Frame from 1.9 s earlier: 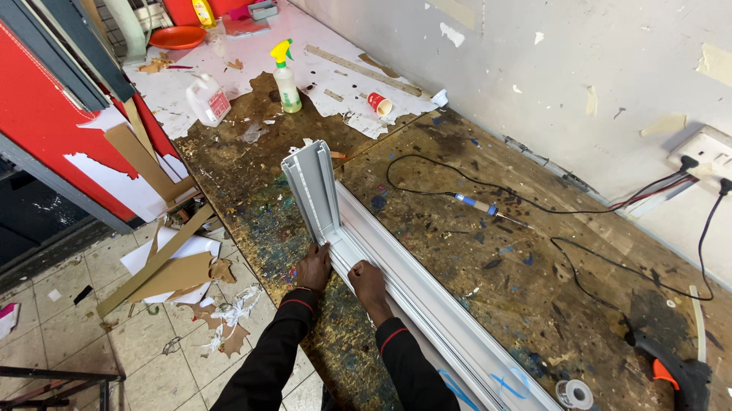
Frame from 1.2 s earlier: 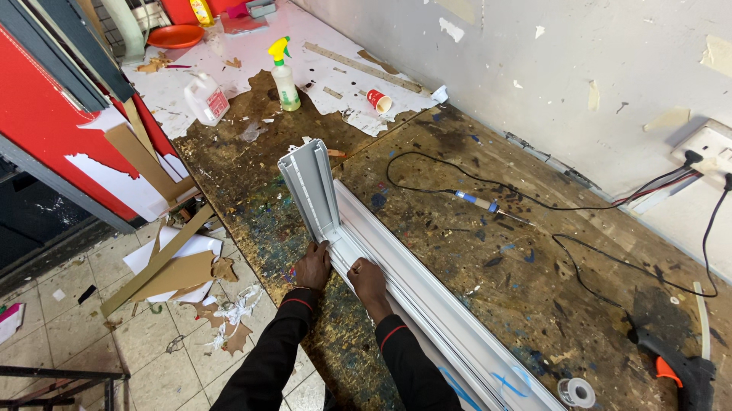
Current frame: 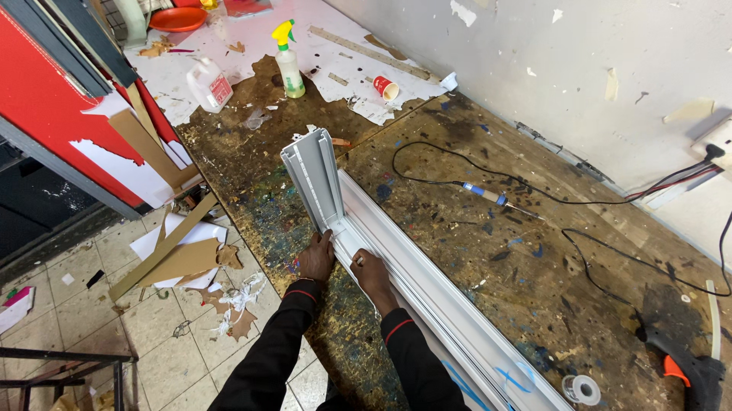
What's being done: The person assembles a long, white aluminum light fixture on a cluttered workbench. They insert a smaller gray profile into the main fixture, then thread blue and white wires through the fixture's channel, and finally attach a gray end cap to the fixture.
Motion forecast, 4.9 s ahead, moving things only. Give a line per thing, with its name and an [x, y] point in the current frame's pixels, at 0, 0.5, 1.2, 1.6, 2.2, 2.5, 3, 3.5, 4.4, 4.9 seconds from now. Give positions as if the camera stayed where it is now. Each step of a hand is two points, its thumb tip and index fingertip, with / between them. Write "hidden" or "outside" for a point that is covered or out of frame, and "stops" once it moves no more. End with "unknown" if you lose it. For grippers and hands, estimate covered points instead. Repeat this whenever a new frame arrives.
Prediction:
white LED strip: [343, 253] [345, 254] [355, 257] [390, 292] [407, 316] [415, 327] stops
left hand: [329, 242]/[332, 232] [330, 241]/[334, 234] [332, 240]/[334, 235] [336, 241]/[336, 233] [338, 240]/[339, 233] [337, 239]/[339, 232] [338, 237]/[338, 232] [340, 232]/[339, 234] [335, 228]/[328, 226] [335, 225]/[331, 224]
right hand: [354, 263]/[354, 266] [355, 263]/[354, 265] [365, 272]/[372, 269] [442, 343]/[441, 362] [489, 404]/outside outside outside outside outside outside

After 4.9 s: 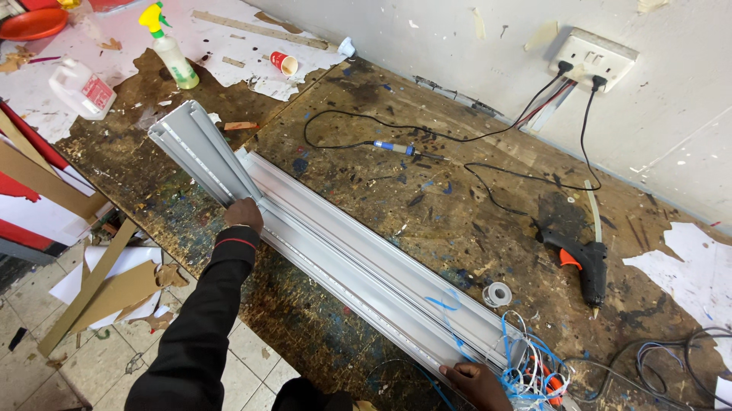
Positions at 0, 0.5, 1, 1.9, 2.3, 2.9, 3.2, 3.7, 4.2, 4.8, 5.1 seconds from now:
left hand: [254, 213]/[250, 213] [256, 217]/[250, 215] [263, 224]/[256, 224] [277, 226]/[256, 224] [276, 224]/[255, 220] [291, 248]/[290, 246] [301, 251]/[301, 252] [320, 270]/[318, 268] [339, 289]/[334, 279] [353, 297]/[348, 287] [360, 308]/[358, 292]

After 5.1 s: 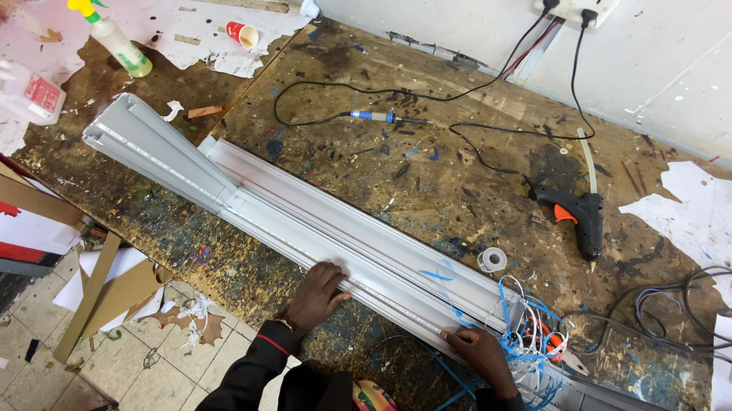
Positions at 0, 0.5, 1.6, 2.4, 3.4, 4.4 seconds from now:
left hand: [351, 295]/[349, 278] [361, 294]/[356, 278] [300, 257]/[305, 250] [299, 256]/[305, 250] [313, 266]/[318, 260] [335, 275]/[338, 271]
right hand: [441, 331]/[462, 355] [442, 334]/[465, 355] [429, 353]/[456, 370] [473, 353]/[495, 381] [468, 349]/[487, 377] [468, 351]/[494, 375]

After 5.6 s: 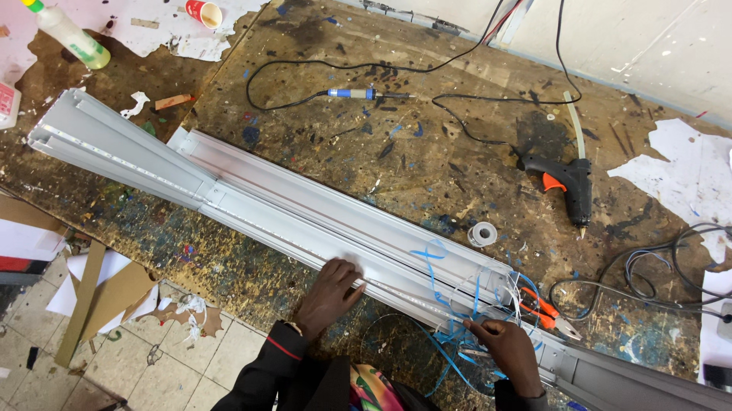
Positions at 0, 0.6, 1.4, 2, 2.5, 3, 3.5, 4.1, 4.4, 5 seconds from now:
white LED strip: [355, 277] [372, 284] [375, 284] [354, 284] [355, 284] [374, 288] [364, 285] [460, 295] [463, 313] [449, 327]
tangle of blue and white strips: [476, 317] [476, 317] [493, 346] [502, 341] [495, 310] [535, 310] [470, 225] [473, 226] [476, 229] [441, 205]
left hand: [364, 286]/[361, 276] [377, 300]/[381, 287] [443, 320]/[443, 307] [456, 354]/[476, 313] [471, 323]/[479, 316] [442, 310]/[454, 306] [455, 284]/[468, 273] [459, 296]/[456, 273] [473, 241]/[465, 257] [430, 221]/[416, 202]
right hand: [465, 321]/[489, 346] [480, 337]/[487, 348] [497, 357]/[533, 351] [503, 365]/[521, 361] [448, 341]/[514, 321] [606, 333]/[611, 316] [548, 246]/[558, 212] [478, 307]/[476, 303] [497, 324]/[492, 322] [519, 326]/[511, 320]

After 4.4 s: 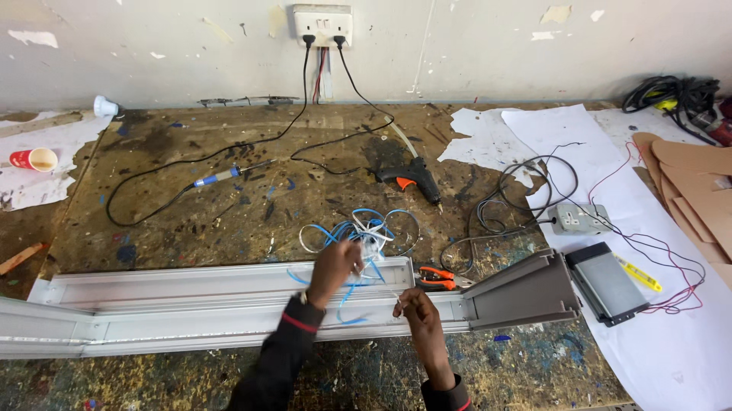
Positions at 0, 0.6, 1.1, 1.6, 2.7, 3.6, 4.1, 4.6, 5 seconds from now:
white LED strip: [377, 308] [373, 326] [370, 333] [365, 329] [329, 326] [259, 329] hidden hidden hidden
tangle of blue and white strips: [359, 239] [329, 234] [341, 215] [298, 202] [331, 216] [271, 219] [266, 236] [264, 231] [269, 238]
blue soldering iron: [222, 176] [222, 176] [222, 176] [222, 176] [222, 176] [216, 175] [193, 151] [198, 129] [182, 140]
left hand: [359, 248]/[359, 264] [324, 250]/[309, 241] [325, 183]/[323, 184] [329, 221]/[317, 230] [318, 233]/[314, 191] [219, 185]/[219, 173] [200, 169]/[200, 151] [213, 147]/[200, 132] [294, 260]/[293, 240]
right hand: [405, 302]/[400, 302] [421, 295]/[414, 294] [425, 324]/[423, 307] [441, 324]/[438, 318] [420, 316]/[413, 317] [337, 251]/[336, 246] [297, 244]/[296, 223] [295, 248]/[300, 219] [353, 268]/[361, 256]

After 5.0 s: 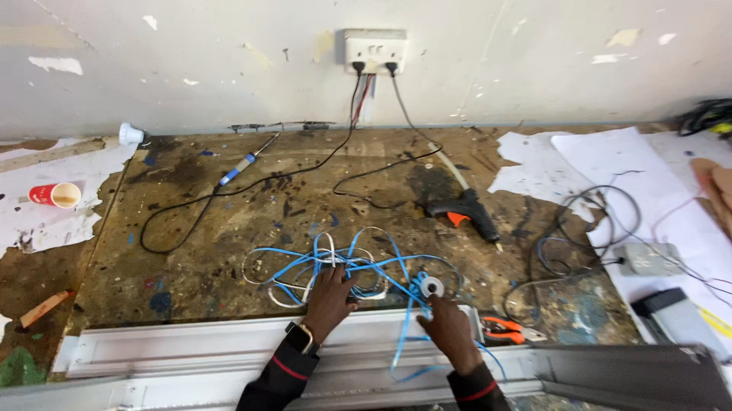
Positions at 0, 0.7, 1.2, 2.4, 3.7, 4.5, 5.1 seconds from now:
white LED strip: hidden [412, 393] [422, 397] [422, 409] [425, 406] [412, 399] [425, 391]
tangle of blue and white strips: [332, 272] [307, 253] stops
left hand: [354, 298]/[355, 275] [409, 356]/[394, 371] [421, 355]/[417, 367] [424, 404]/[433, 397] [418, 402]/outside [397, 398]/[394, 378] [400, 388]/[402, 392]
right hand: [419, 318]/[428, 305] [468, 382]/[468, 372] [452, 372]/[447, 355] [429, 375]/[420, 374] [426, 369]/[404, 339] [479, 375]/[482, 372] [509, 354]/[506, 356]

